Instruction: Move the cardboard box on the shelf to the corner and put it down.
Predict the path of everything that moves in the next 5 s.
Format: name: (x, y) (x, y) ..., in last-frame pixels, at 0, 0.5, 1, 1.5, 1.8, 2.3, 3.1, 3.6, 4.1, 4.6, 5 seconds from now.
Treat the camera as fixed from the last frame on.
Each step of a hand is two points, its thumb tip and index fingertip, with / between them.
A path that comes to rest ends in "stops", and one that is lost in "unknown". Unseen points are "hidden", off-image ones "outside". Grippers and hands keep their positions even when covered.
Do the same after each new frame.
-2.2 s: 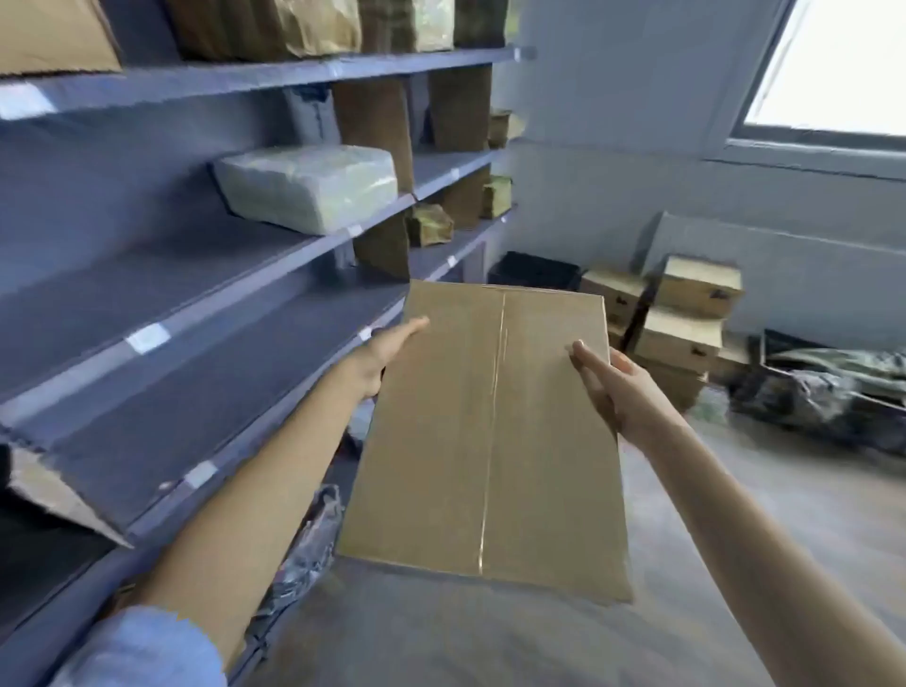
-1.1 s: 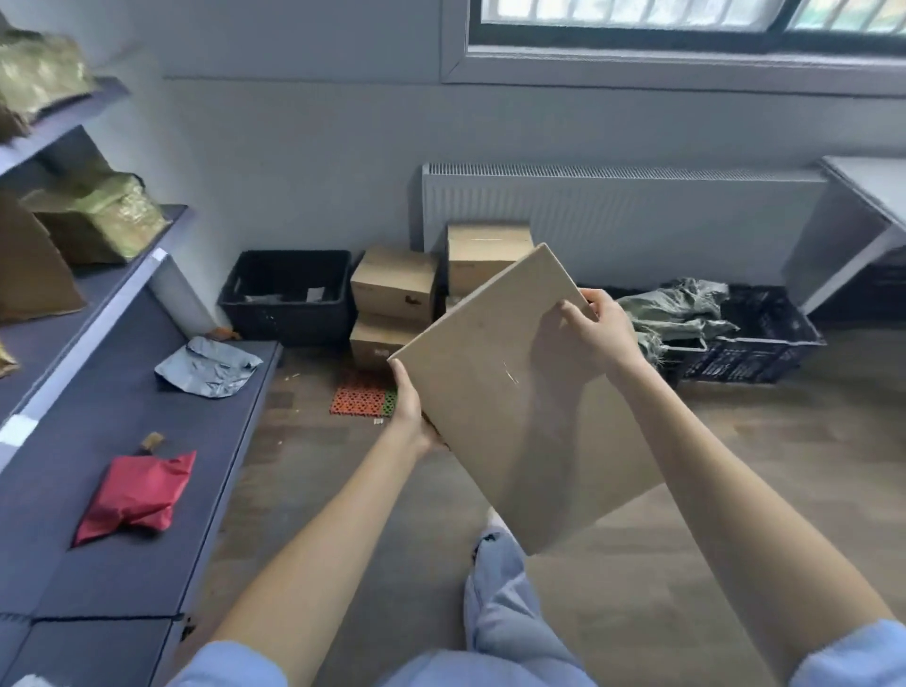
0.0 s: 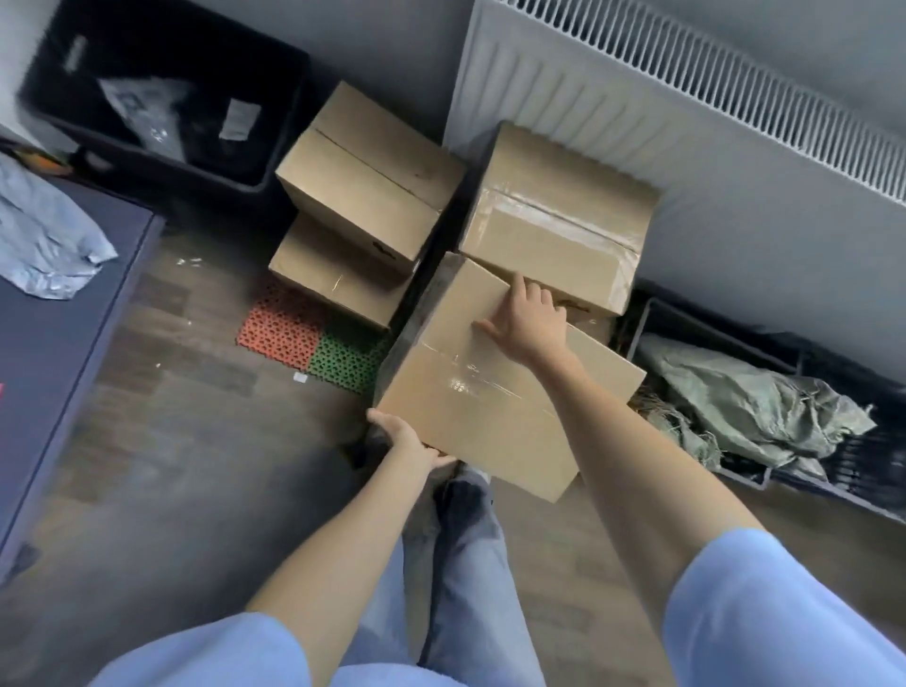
plain cardboard box with clear tape: (495, 380) (499, 341) (510, 351) stops
left hand: (375, 401)/(415, 421) (464, 349)/(468, 363) (187, 475)/(192, 439) unknown
right hand: (475, 316)/(520, 271) (543, 355)/(534, 341) (368, 334)/(361, 317) unknown

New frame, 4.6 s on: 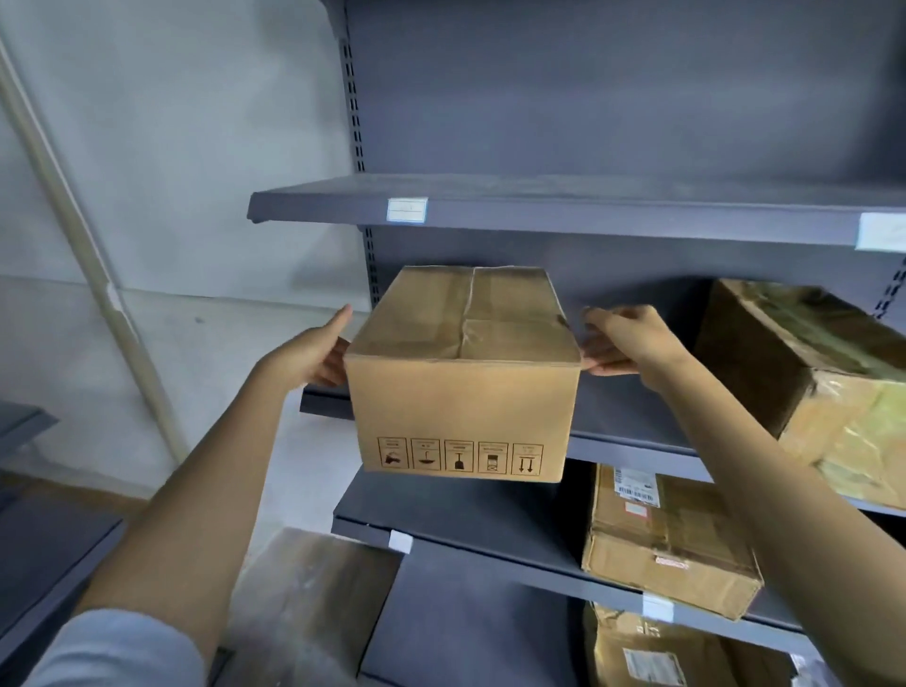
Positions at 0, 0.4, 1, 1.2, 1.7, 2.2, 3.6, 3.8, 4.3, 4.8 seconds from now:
cardboard box with printed handling symbols: (464, 368) (452, 380) (485, 549) (632, 676) outside hidden hidden hidden hidden hidden
left hand: (353, 302)/(362, 362) (387, 395)/(389, 394) (433, 627)/(438, 581) outside outside unknown
right hand: (581, 310)/(579, 327) (519, 395)/(527, 400) (573, 610)/(584, 491) outside/(746, 658) unknown

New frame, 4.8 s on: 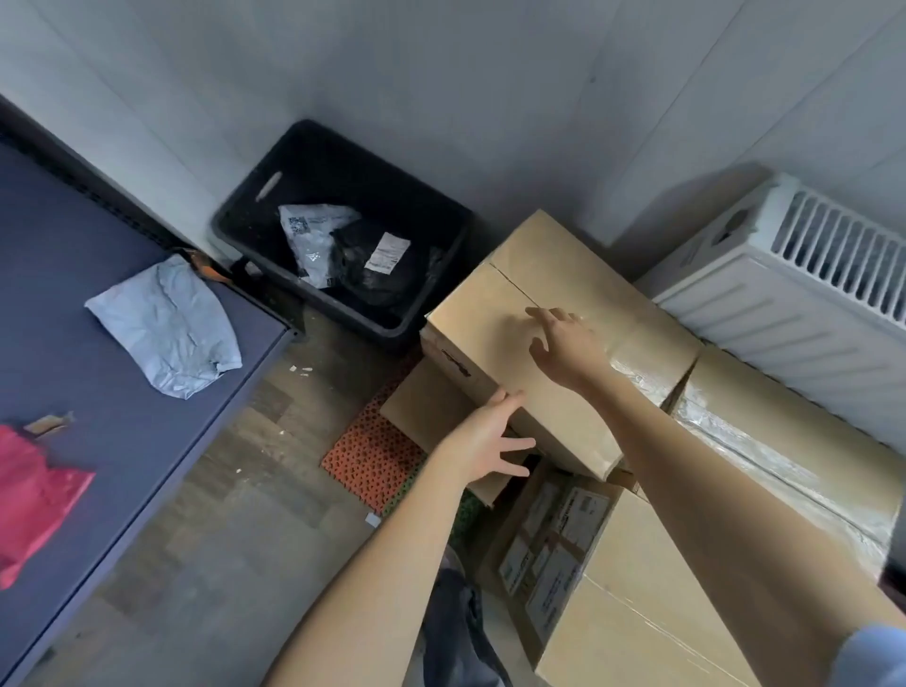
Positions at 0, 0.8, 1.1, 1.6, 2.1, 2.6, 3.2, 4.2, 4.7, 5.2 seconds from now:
right hand: (537, 337)/(529, 304) outside unknown

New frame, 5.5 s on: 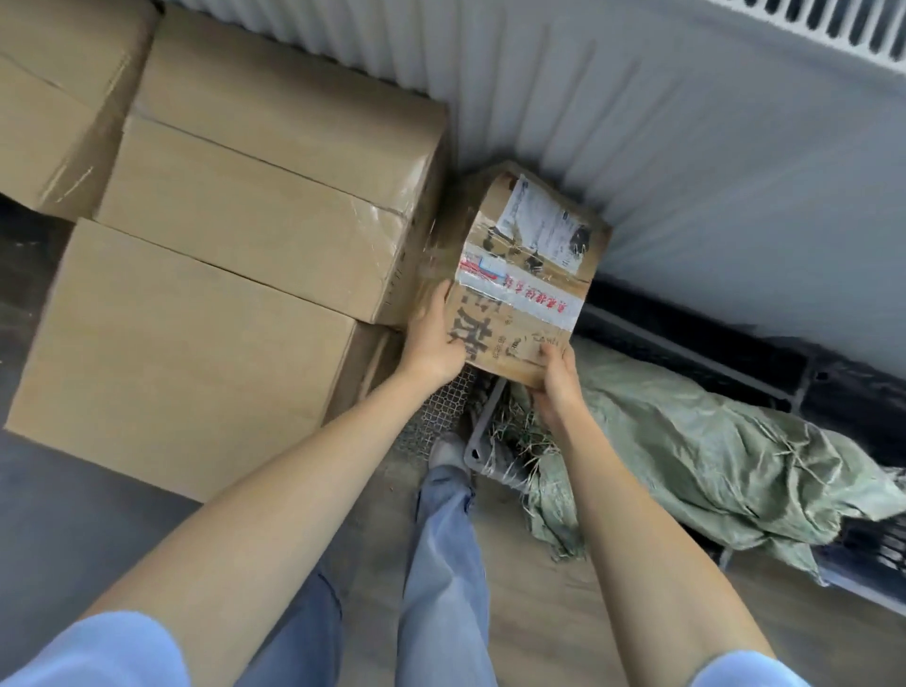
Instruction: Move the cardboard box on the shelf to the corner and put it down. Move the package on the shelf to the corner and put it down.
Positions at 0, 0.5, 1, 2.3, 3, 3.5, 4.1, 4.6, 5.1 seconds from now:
small cardboard box with red-lettered tape: (521, 276) (506, 283) (482, 282) hidden hidden hidden hidden hidden (519, 275)
left hand: (461, 339)/(449, 277) (462, 322)/(442, 268) (412, 377)/(449, 313) unknown
right hand: (540, 346)/(543, 337) (525, 347)/(535, 345) (499, 358)/(508, 315) unknown

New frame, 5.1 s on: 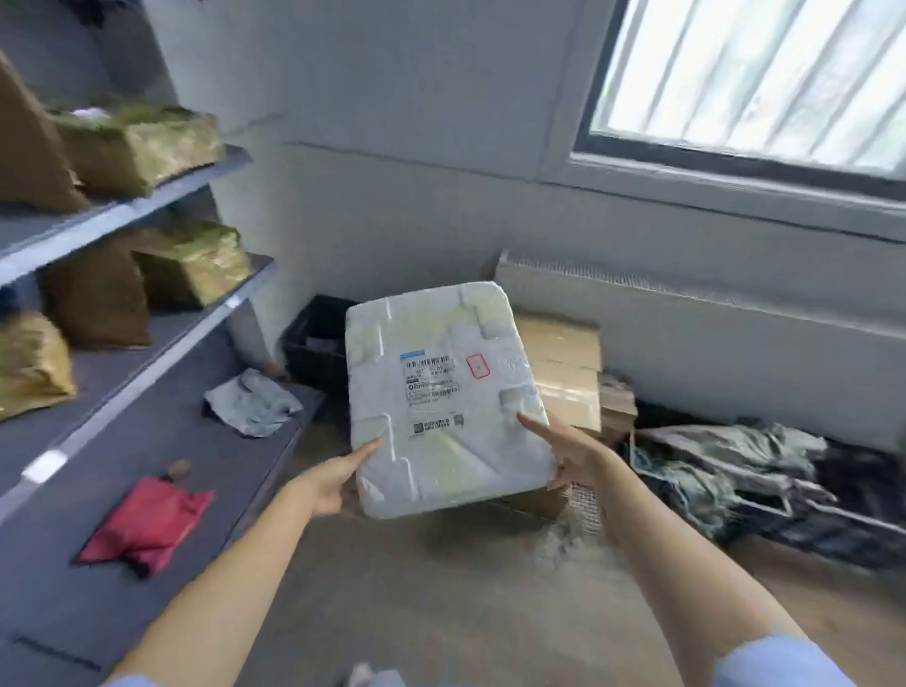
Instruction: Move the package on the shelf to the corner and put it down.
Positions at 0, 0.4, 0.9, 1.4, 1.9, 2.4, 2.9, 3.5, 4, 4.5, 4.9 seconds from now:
white foam package: (446, 397) (597, 421) (586, 360) (576, 337) (588, 322) (580, 326) stops
left hand: (385, 440)/(391, 461) (551, 393)/(532, 416) (545, 341)/(534, 357) (578, 359)/(560, 370) (591, 332)/(572, 340) (524, 347)/(515, 356) outside unknown
right hand: (512, 415)/(528, 413) (652, 429)/(651, 461) (623, 357)/(627, 365) (622, 317)/(641, 314) (630, 336)/(637, 331) (549, 313)/(544, 318) (275, 511)/(294, 523) unknown

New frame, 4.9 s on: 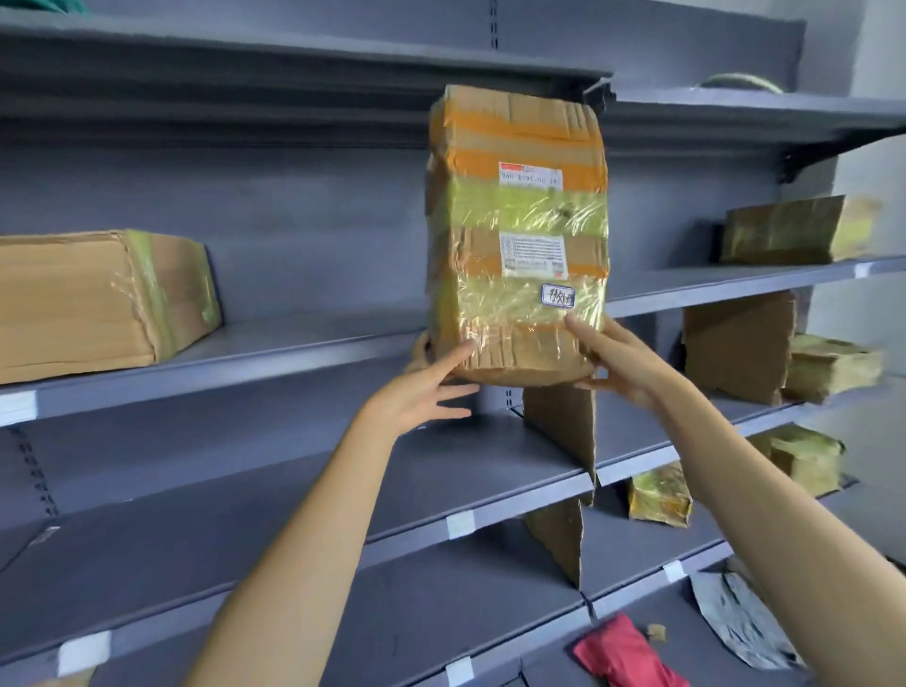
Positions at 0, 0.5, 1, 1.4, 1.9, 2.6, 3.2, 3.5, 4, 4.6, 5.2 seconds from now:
package with orange and yellow tape: (518, 237) (881, 340) outside outside outside outside outside hidden hidden hidden hidden
brown carton with green-taped edges: (102, 302) (102, 302) (102, 302) (102, 302) (102, 302) (102, 302) (102, 302) (102, 302) (102, 302) (102, 302) (61, 305)
left hand: (478, 344)/(443, 328) (838, 484)/(839, 460) outside outside outside outside outside outside outside outside outside
right hand: (563, 319)/(559, 319) outside outside outside outside outside outside outside (680, 527)/(638, 531) (327, 309)/(288, 307) (152, 317)/(167, 271)

